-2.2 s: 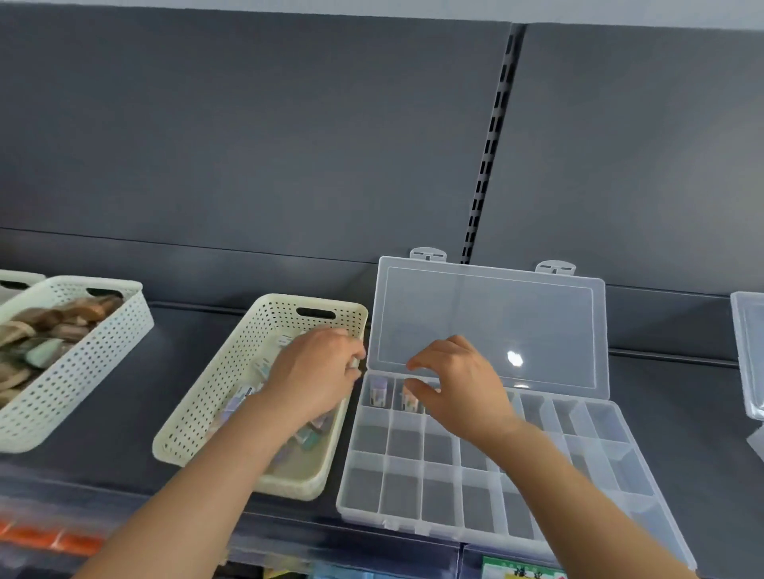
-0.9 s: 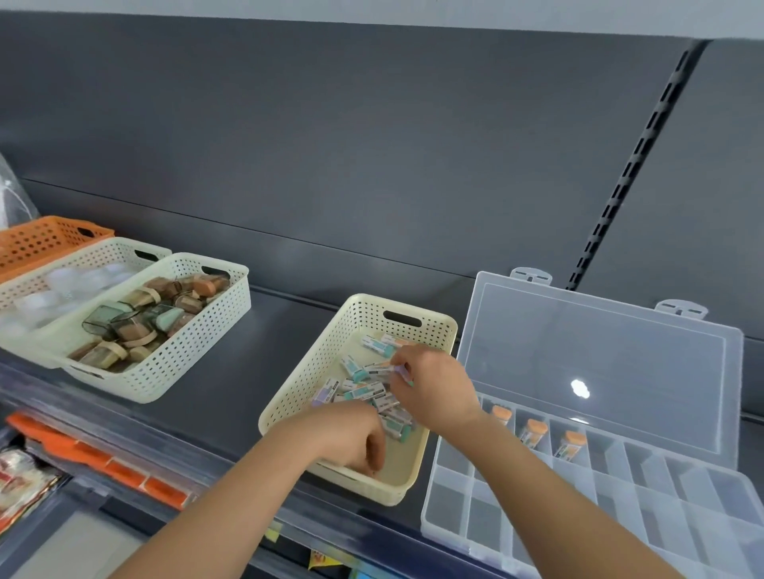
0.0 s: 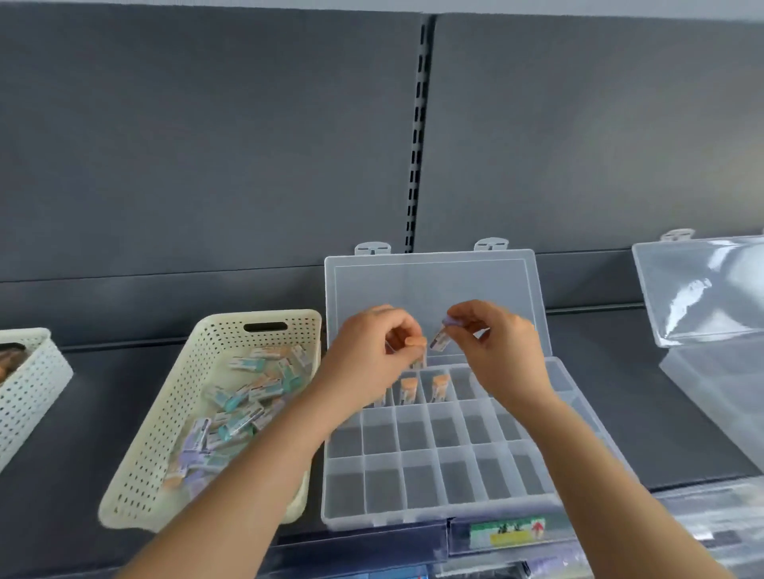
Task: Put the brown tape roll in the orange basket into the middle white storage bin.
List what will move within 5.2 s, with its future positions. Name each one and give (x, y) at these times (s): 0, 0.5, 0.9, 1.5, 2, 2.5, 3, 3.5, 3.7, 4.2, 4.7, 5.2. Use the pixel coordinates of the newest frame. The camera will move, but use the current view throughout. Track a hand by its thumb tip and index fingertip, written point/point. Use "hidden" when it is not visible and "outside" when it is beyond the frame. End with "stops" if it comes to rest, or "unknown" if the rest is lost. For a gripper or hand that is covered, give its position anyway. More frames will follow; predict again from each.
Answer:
orange-capped pencil lead case: (417, 350) (488, 375) (476, 385) (470, 384) stops
purple-capped pencil lead case: (444, 334) (510, 376) (505, 383) stops
teal-capped pencil lead case: hidden hidden hidden hidden hidden hidden (272, 350) (481, 337) (531, 352) (534, 373) stops
purple-capped pencil lead case: hidden hidden hidden hidden hidden hidden (306, 353) (521, 340) (560, 354) (562, 376) stops
left hand: (423, 345)/(426, 343) (480, 346)/(484, 346) (466, 364)/(472, 366) (472, 364)/(460, 353) (278, 399)/(272, 393) (235, 427)/(233, 419) (270, 344)/(281, 321) (482, 330)/(488, 319) (529, 340)/(536, 333) (539, 364)/(537, 356) (532, 363)/(528, 353) (376, 367)/(378, 351)
right hand: (454, 327)/(452, 320) (506, 361)/(501, 359) (499, 364)/(488, 363) (480, 360)/(475, 342) (322, 387)/(314, 369) (291, 398)/(286, 390) (320, 348)/(309, 333) (521, 337)/(517, 327) (563, 347)/(558, 340) (558, 365)/(548, 363) (550, 364)/(544, 343) (426, 363)/(413, 341)

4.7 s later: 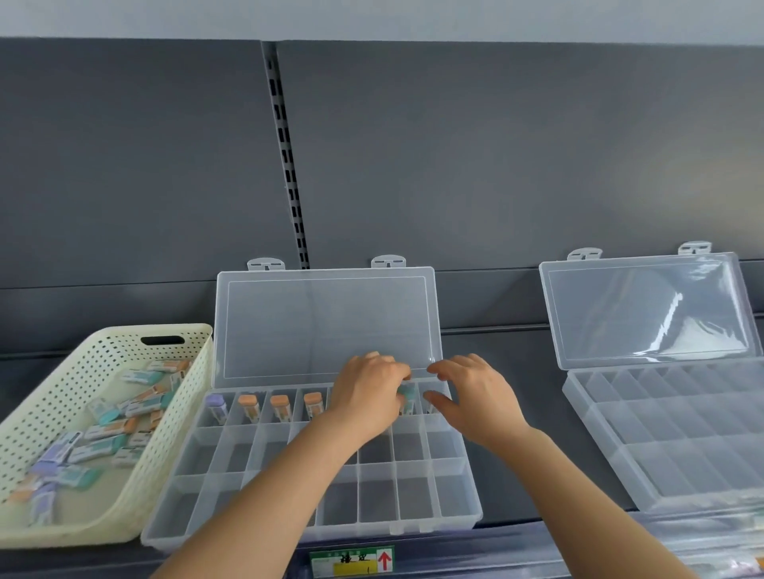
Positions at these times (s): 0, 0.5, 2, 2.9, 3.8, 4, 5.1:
teal-capped pencil lead case: hidden hidden (126, 411) (188, 459) hidden hidden (136, 470)
teal-capped pencil lead case: hidden hidden (173, 408) (215, 458) hidden hidden (195, 460)
purple-capped pencil lead case: hidden hidden hidden outside outside (13, 510) (96, 426)
left hand: (407, 384)/(407, 373) (230, 384)/(241, 369) (168, 406)/(176, 382) (210, 439)/(210, 430) (85, 425)/(104, 427) (52, 502)/(72, 492) (129, 420)/(136, 397)
right hand: (423, 385)/(426, 363) (278, 381)/(275, 358) (206, 404)/(204, 387) (229, 445)/(226, 434) (120, 438)/(126, 425) (89, 450)/(103, 431) (186, 395)/(176, 380)

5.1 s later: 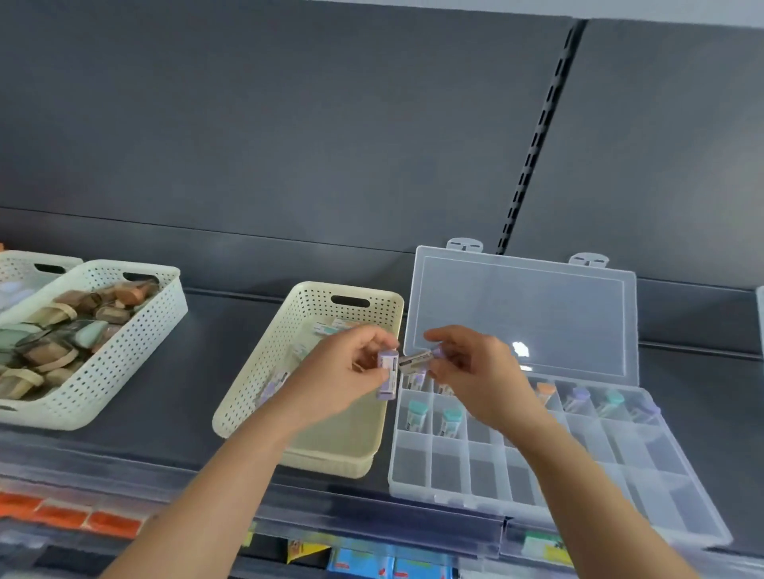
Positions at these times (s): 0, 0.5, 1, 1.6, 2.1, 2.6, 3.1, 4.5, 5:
purple-capped pencil lead case: (387, 374) (489, 389) (500, 425) (489, 427) stops
purple-capped pencil lead case: (420, 357) (530, 406) (524, 431) stops
purple-capped pencil lead case: (272, 388) (272, 388) (272, 388) (272, 388) hidden hidden hidden (573, 434) (560, 435)
teal-capped pencil lead case: (314, 389) (314, 389) (314, 389) (314, 389) (314, 389) (314, 389) (324, 370) (615, 446) (604, 447)
left hand: (390, 372)/(406, 353) (491, 388)/(501, 385) (507, 406)/(505, 408) (504, 415)/(504, 405) (338, 364)/(340, 367) (280, 390)/(288, 386) (302, 347)/(297, 355) (574, 416)/(576, 417) (567, 425)/(563, 424)
right hand: (437, 359)/(428, 343) (529, 403)/(524, 392) (522, 418)/(513, 410) (513, 422)/(512, 390) (408, 381)/(401, 361) (320, 394)/(330, 379) (336, 369)/(339, 356) (604, 424)/(590, 417) (589, 433)/(582, 421)

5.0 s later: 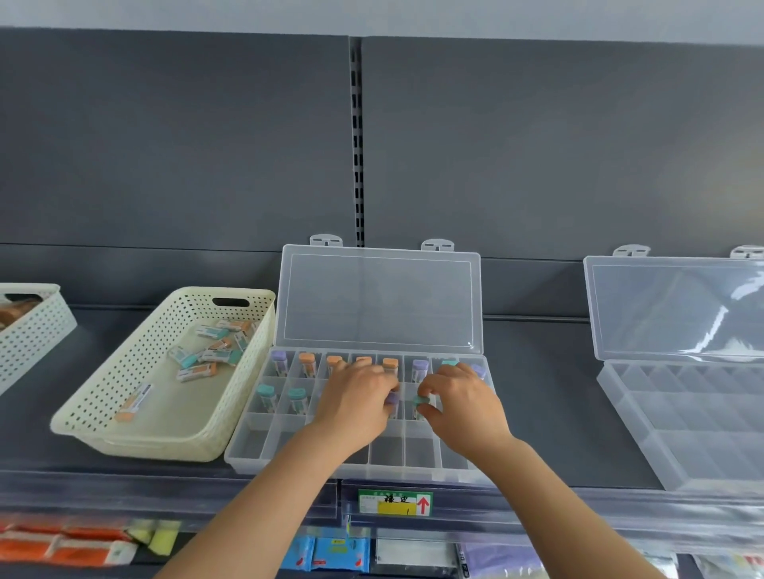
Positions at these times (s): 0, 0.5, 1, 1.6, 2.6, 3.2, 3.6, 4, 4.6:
purple-capped pencil lead case: (392, 401) (375, 402) stops
teal-capped pencil lead case: (419, 406) (410, 404) (399, 403) stops
orange-capped pencil lead case: (134, 402) (134, 402) hidden hidden (310, 356) (459, 396) (460, 409) (458, 408) (435, 403)
orange-capped pencil lead case: (197, 372) (197, 372) (197, 372) (190, 375) (344, 362) (488, 398) (486, 411) (484, 410) (461, 407)
left hand: (397, 392)/(398, 391) (350, 379)/(353, 364) (155, 384)/(175, 374) (146, 384)/(160, 376) (323, 360)/(331, 349) (458, 373)/(464, 374) (465, 394)/(466, 391) (462, 394)/(465, 386) (428, 379)/(432, 364)
right hand: (416, 397)/(416, 387) (380, 386)/(382, 370) (228, 366)/(229, 355) (213, 364)/(207, 357) (362, 357)/(366, 350) (498, 384)/(493, 390) (487, 393)/(475, 394) (483, 398)/(473, 393) (456, 378)/(453, 359)

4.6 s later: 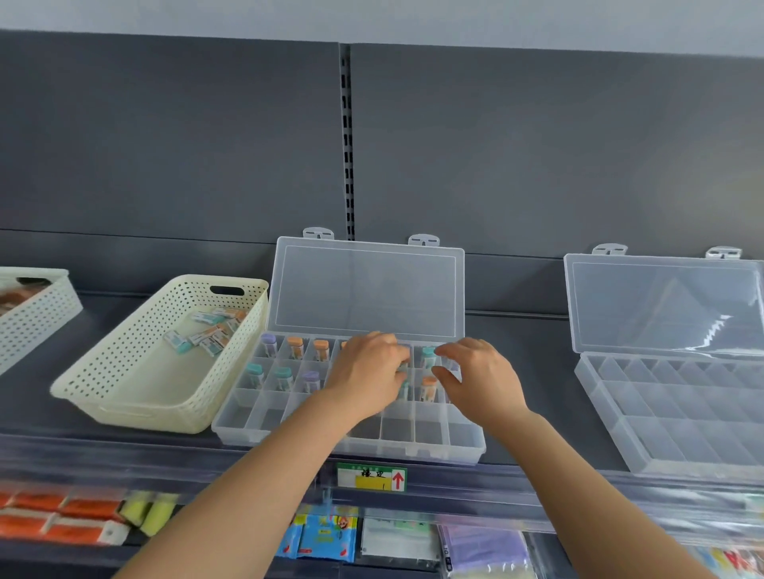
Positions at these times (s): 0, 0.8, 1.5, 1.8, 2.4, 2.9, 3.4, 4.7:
teal-capped pencil lead case: hidden hidden hidden (194, 331) (243, 389) (244, 411) (244, 417) (251, 420)
teal-capped pencil lead case: hidden hidden hidden (204, 323) (266, 387) (265, 413) (266, 417) hidden
left hand: (405, 360)/(410, 348) (154, 346)/(171, 335) (166, 341)/(182, 340) (185, 335)/(196, 319) (241, 377)/(248, 366) (241, 405)/(241, 393) (244, 407)/(247, 398) (204, 331)/(189, 339)
right hand: (431, 361)/(431, 344) (224, 335)/(224, 321) (213, 346)/(222, 338) (206, 320)/(206, 313) (267, 385)/(262, 371) (266, 414)/(261, 403) (263, 411)/(261, 402) (231, 337)/(232, 336)

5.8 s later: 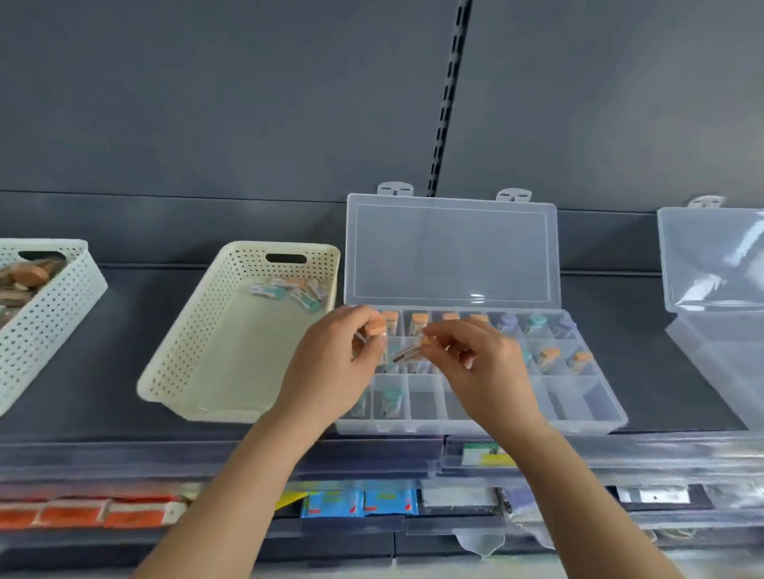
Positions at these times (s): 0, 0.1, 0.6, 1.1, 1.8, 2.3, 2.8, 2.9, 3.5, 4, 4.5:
orange-capped pencil lead case: (376, 335) (400, 352) (437, 404) (428, 402) (427, 402) (427, 402) (427, 402) (427, 402) (427, 402) (427, 402) hidden
orange-capped pencil lead case: (413, 350) (439, 362) (465, 399) (461, 403) (459, 404) (459, 404) (459, 404) (459, 404) (459, 404) (459, 404) hidden
teal-capped pencil lead case: (267, 291) (267, 291) (267, 291) (267, 291) (267, 291) (272, 292) (276, 293) (277, 294) (269, 298) (360, 317) (512, 378)
purple-capped pencil lead case: (316, 289) (316, 289) hidden hidden hidden hidden hidden hidden (268, 276) (395, 300) (571, 378)
left hand: (385, 339)/(386, 340) (407, 354)/(408, 360) (438, 387)/(440, 390) (435, 391)/(435, 390) (420, 374)/(424, 361) (299, 323)/(302, 313) (252, 303)/(263, 293) (251, 301)/(265, 292) (264, 297)/(268, 294) (362, 312)/(364, 299) (514, 379)/(517, 369)
right hand: (429, 347)/(429, 335) (455, 358)/(457, 347) (473, 382)/(463, 385) (466, 387)/(456, 387) (459, 381)/(454, 364) (352, 331)/(352, 320) (314, 288)/(315, 292) (316, 289)/(316, 295) (296, 286)/(292, 279) (394, 299)/(386, 288) (550, 362)/(549, 351)

